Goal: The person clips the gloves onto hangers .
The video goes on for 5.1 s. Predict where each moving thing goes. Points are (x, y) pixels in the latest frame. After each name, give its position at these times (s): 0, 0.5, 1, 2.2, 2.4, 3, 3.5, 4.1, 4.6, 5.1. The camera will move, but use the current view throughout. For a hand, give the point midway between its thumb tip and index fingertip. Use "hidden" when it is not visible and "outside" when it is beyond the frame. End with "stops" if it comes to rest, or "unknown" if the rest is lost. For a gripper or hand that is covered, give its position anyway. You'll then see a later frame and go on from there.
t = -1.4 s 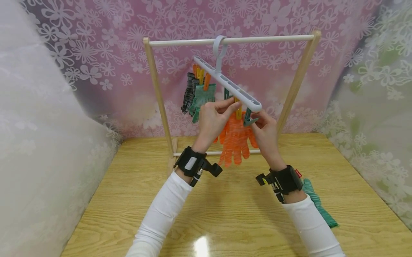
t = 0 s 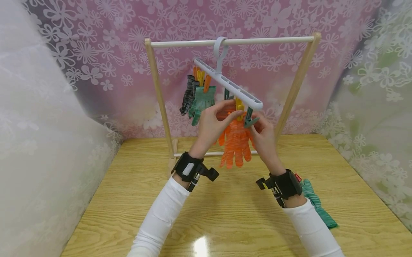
green knit glove: (313, 201) (313, 201) (313, 201) (313, 201) (313, 201) (309, 202) (302, 209) (283, 209) (276, 205) (273, 202)
left hand: (241, 107) (239, 104) (259, 116) (257, 119) (257, 119) stops
right hand: (247, 119) (246, 126) (245, 130) (286, 167) (294, 181) (299, 200) (294, 203) (276, 198) (270, 199) (267, 206)

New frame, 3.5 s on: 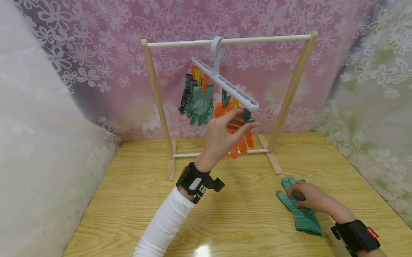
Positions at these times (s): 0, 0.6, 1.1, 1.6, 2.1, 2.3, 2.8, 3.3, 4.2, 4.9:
green knit glove: (301, 208) (282, 209) (274, 205) (271, 202) (265, 206) (259, 199) (258, 195) (258, 195) (250, 185) (252, 184)
right hand: (294, 202) (275, 198) (269, 199) (266, 206) (256, 196) (253, 190) (252, 168) (250, 175) (243, 165) (248, 164)

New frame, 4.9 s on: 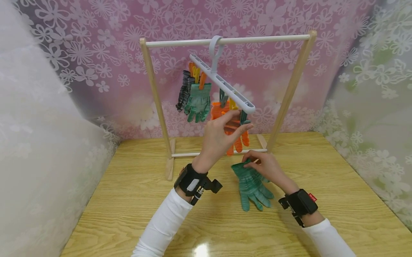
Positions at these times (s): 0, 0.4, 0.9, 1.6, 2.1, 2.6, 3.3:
green knit glove: (250, 183) (247, 174) (245, 165) (244, 154) (244, 153) (244, 151) (244, 148)
right hand: (246, 164) (248, 157) (249, 147) (252, 136) (253, 132) (252, 130) (254, 124)

